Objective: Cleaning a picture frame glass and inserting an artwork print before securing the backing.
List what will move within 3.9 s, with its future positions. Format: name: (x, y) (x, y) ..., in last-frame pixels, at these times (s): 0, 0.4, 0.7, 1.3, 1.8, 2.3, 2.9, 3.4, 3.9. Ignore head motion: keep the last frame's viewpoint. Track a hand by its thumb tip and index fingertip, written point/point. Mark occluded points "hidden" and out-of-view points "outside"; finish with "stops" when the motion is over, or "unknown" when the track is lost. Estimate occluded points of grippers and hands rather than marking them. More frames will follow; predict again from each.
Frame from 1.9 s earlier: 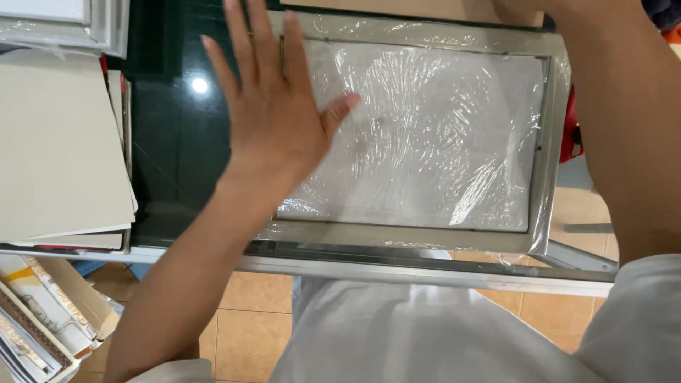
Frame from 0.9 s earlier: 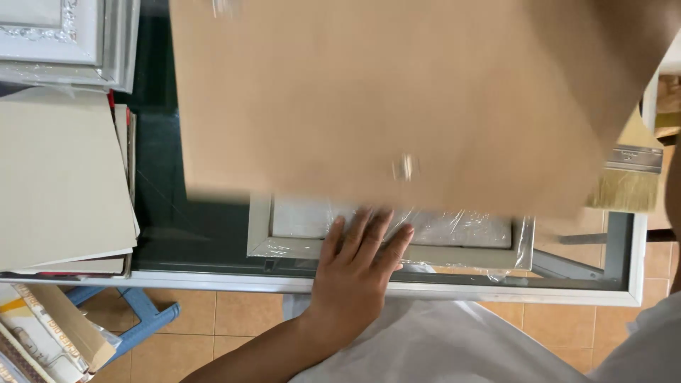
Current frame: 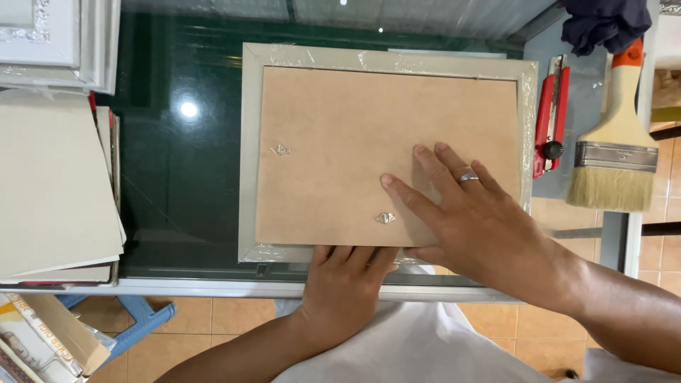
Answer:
plastic-wrapped picture frame: (387, 157) (389, 158) (389, 158) (387, 152) (393, 154) (393, 154) (397, 147) (392, 145) (382, 148)
left hand: (390, 268)/(394, 238) (324, 230)/(298, 184) (315, 215)/(285, 171) (292, 97)/(304, 81) (296, 94)/(297, 102) (264, 160)/(246, 169) (294, 208)/(292, 200) (309, 248)/(303, 241) (270, 160)/(221, 152)
right hand: (411, 254)/(385, 175) (401, 251)/(406, 176) (429, 236)/(448, 167) (496, 90)/(493, 67) (512, 117)/(515, 98) (522, 160)/(543, 188) (510, 226)/(510, 221) (481, 255)/(481, 246) (500, 185)/(533, 186)

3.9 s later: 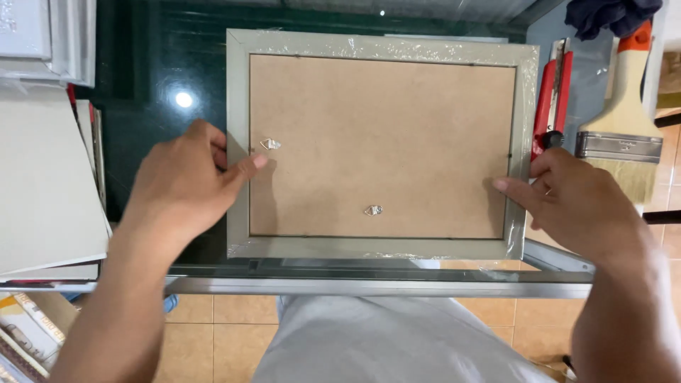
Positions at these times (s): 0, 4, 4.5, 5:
plastic-wrapped picture frame: (380, 147) (439, 198) (454, 123) (445, 125)
brown backing board: (380, 148) (439, 196) (455, 123) (445, 126)
right hand: (501, 184)/(535, 184) (481, 288)/(471, 274) (476, 200)/(458, 196) (430, 307)/(410, 286)

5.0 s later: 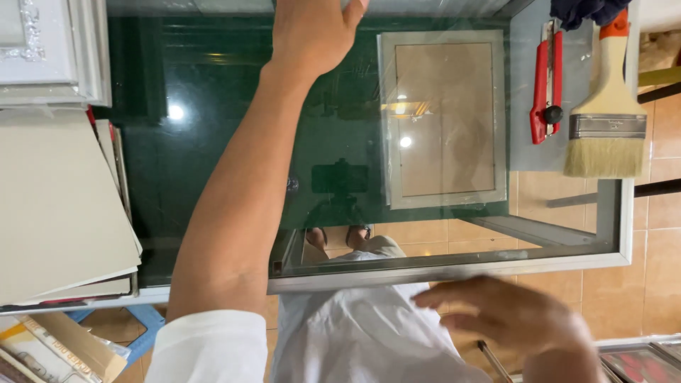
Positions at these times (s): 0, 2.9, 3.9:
white ornate frame with tulip print: (38, 43) outside (372, 56)
left hand: (357, 6)/outside outside (200, 63)/(221, 41)
right hand: (437, 297)/(415, 278) (429, 42)/outside (540, 52)/(506, 32)

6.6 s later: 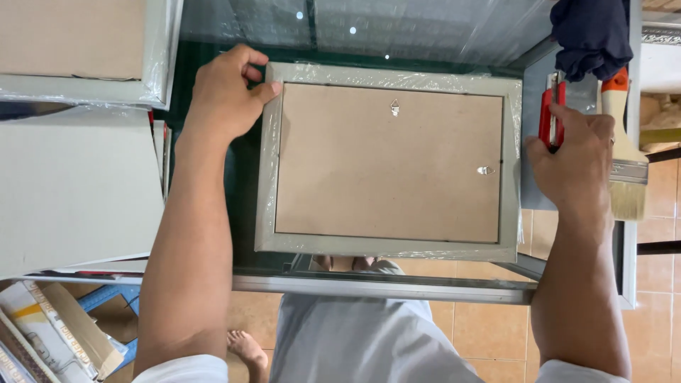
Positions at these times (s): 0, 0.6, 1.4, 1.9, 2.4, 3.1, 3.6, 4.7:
red utility knife: (552, 117) (538, 82) (549, 94) (547, 99) (287, 127) (272, 248) (277, 95) (528, 119)
left hand: (276, 87)/(262, 60) (286, 73)/(278, 59) (289, 73)/(279, 63) (286, 67)/(279, 61) (279, 69)/(275, 62) (278, 63)/(273, 60) (280, 66)/(275, 60) (289, 68)/(277, 65)
right hand: (532, 145)/(557, 111) (558, 117)/(557, 94) (552, 138)/(570, 93) (578, 124)/(602, 83) (339, 127)/(329, 99) (329, 254)/(311, 222) (350, 78)/(318, 68) (567, 128)/(566, 103)

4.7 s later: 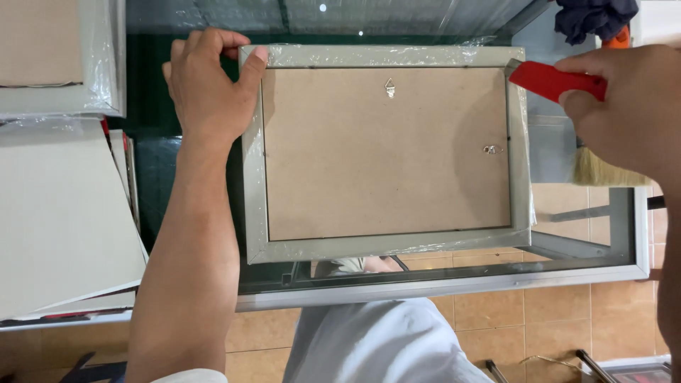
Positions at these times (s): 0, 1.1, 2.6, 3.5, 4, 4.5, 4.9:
red utility knife: (555, 82) (551, 97) (263, 83) (276, 251) (261, 253) (409, 237) (553, 219)
left hand: (259, 54)/(245, 52) (257, 59)/(244, 50) (237, 53)/(232, 52) (239, 48)/(233, 54) unknown
right hand: (567, 95)/(564, 69) (564, 110)/(565, 79) (294, 97)/(281, 81) (319, 277)/(309, 260) (329, 256)/(284, 245) (485, 244)/(433, 227) (601, 228)/(572, 211)

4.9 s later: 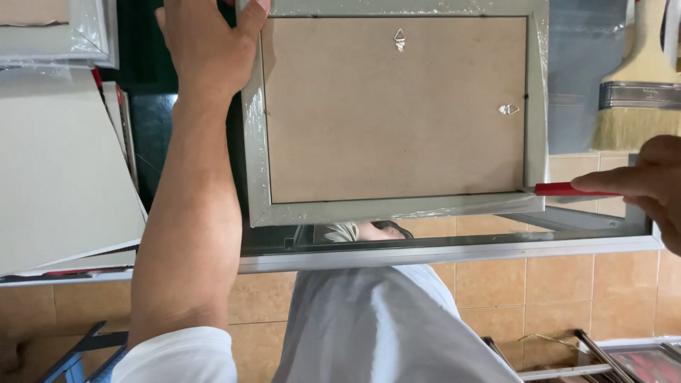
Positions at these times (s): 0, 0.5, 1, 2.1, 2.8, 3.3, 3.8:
red utility knife: (564, 188) outside outside (301, 25) (279, 209) (267, 206) (554, 196)
left hand: (264, 4)/outside outside outside outside outside outside/(230, 2) (246, 5)/(236, 1)
right hand: (614, 198)/(585, 181) outside outside (329, 33)/(317, 12) (307, 225)/(309, 214) (331, 217)/(302, 204) (610, 209)/(575, 195)

